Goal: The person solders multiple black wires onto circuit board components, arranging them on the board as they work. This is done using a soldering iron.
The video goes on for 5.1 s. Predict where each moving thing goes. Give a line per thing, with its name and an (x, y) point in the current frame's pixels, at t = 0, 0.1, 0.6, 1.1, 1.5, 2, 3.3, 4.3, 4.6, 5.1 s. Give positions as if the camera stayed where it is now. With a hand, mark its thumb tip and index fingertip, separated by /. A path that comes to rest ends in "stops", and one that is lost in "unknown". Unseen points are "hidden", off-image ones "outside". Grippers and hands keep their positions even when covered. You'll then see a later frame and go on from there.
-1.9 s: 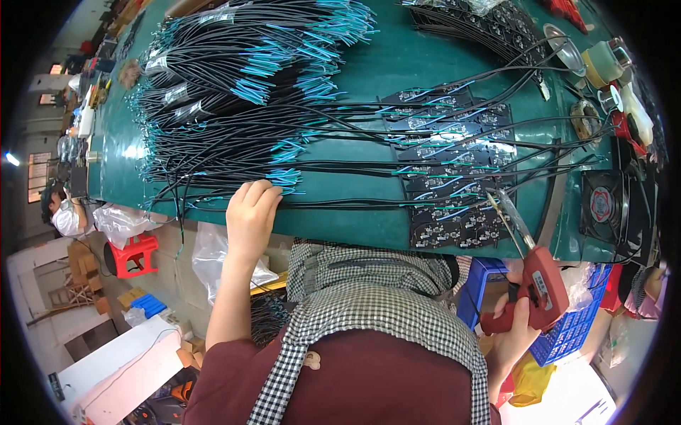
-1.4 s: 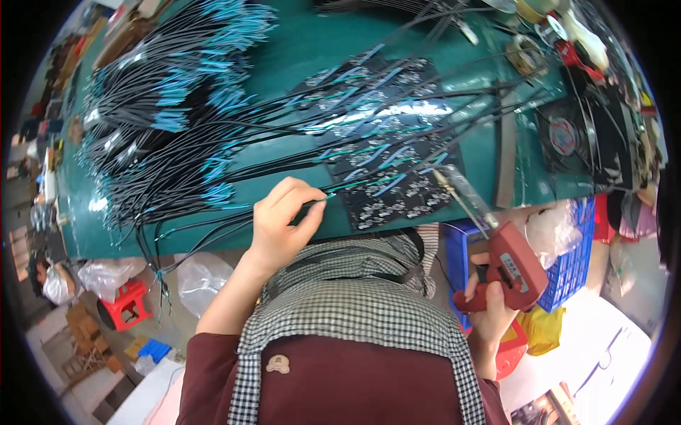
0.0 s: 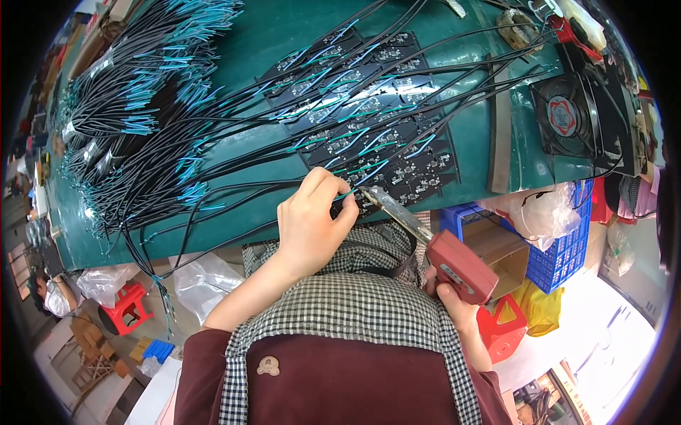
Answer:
red soldering gun: (455, 261) (454, 261) (463, 264) (465, 267) (462, 268) (466, 266) (496, 255) (500, 225) (501, 220) (499, 226)
black wire with blue-green ends: (243, 235) (243, 235) (243, 235) (243, 232) (247, 238) (247, 239) (257, 234) (240, 242) (283, 240) (283, 240)
black wire with blue-green ends: hidden hidden hidden hidden hidden hidden hidden (150, 184) (146, 199) (160, 164)
left hand: (350, 197)/(342, 193) (350, 196)/(342, 192) (350, 196)/(342, 194) (345, 207)/(346, 201) (350, 208)/(352, 202) (350, 208)/(350, 202) (361, 211)/(358, 198) (173, 280)/(163, 280) (141, 291)/(134, 285) (172, 233)/(157, 211)
right hand: (431, 289)/(438, 246) (428, 289)/(435, 248) (439, 293)/(442, 250) (447, 296)/(447, 254) (444, 295)/(441, 257) (448, 293)/(446, 254) (479, 278)/(476, 243) (494, 250)/(483, 223) (495, 242)/(486, 214) (489, 257)/(486, 221)

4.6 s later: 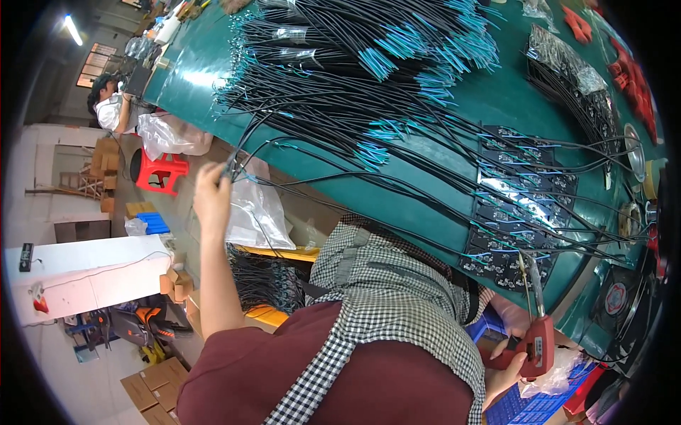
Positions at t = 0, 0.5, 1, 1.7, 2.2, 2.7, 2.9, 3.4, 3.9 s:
red soldering gun: (537, 341) (534, 344) (554, 347) (565, 340) (537, 368) (497, 367) (495, 361) (492, 359) (516, 365)
black wire with blue-green ends: (271, 110) (307, 96) (307, 96) (212, 167) (408, 95) (453, 101) stops
left hand: (225, 174)/(221, 164) (322, 161)/(333, 135) (278, 194)/(291, 192) (189, 168)/(209, 157) (450, 103)/(447, 123) (461, 266)/(472, 261) (465, 264)/(472, 258) stops
right hand: (526, 352)/(529, 332) (518, 360)/(527, 336) (545, 357)/(545, 336) (552, 353)/(556, 328) (524, 379)/(529, 353) (478, 377)/(490, 346) (476, 372)/(488, 341) (473, 368)/(484, 341) (500, 376)/(509, 346)

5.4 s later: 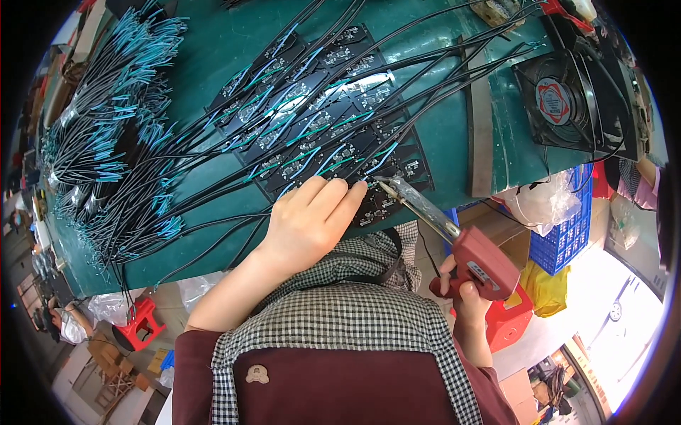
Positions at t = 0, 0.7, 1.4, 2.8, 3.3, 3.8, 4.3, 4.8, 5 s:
red soldering gun: (480, 258) (470, 264) (477, 269) (485, 267) (504, 261) (506, 250) (511, 231) (511, 222) (504, 211)
black wire with blue-green ends: (250, 217) (252, 216) (257, 220) (255, 224) (195, 236) (195, 236) hidden hidden hidden
left hand: (340, 207)/(358, 184) (341, 207)/(358, 185) (348, 210)/(363, 194) (354, 212)/(367, 192) (312, 244)/(289, 174) (287, 243)/(275, 175) (254, 242)/(264, 195) (261, 214)/(231, 120) (283, 261)/(275, 176)
right hand: (466, 288)/(458, 241) (439, 287)/(450, 243) (459, 296)/(458, 246) (468, 294)/(464, 243) (491, 288)/(491, 241) (502, 270)/(488, 231) (512, 254)/(493, 216) (515, 246)/(493, 210) (514, 236)/(489, 200)

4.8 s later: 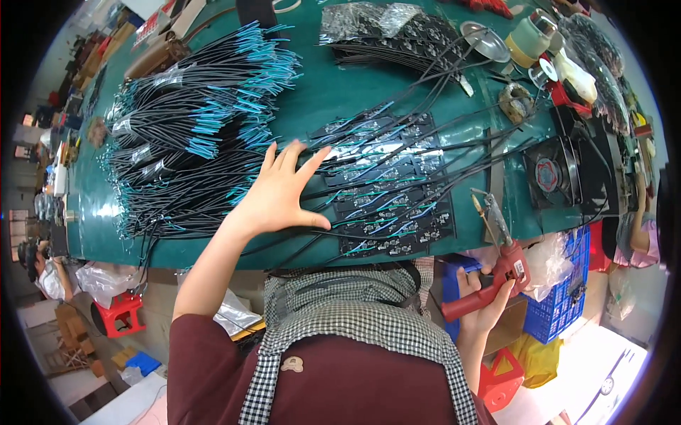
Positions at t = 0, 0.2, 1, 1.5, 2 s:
left hand: (326, 229)/(327, 150) (330, 273)/(349, 202) (317, 203)/(332, 144) (320, 222)/(344, 179) (314, 213)/(328, 152)

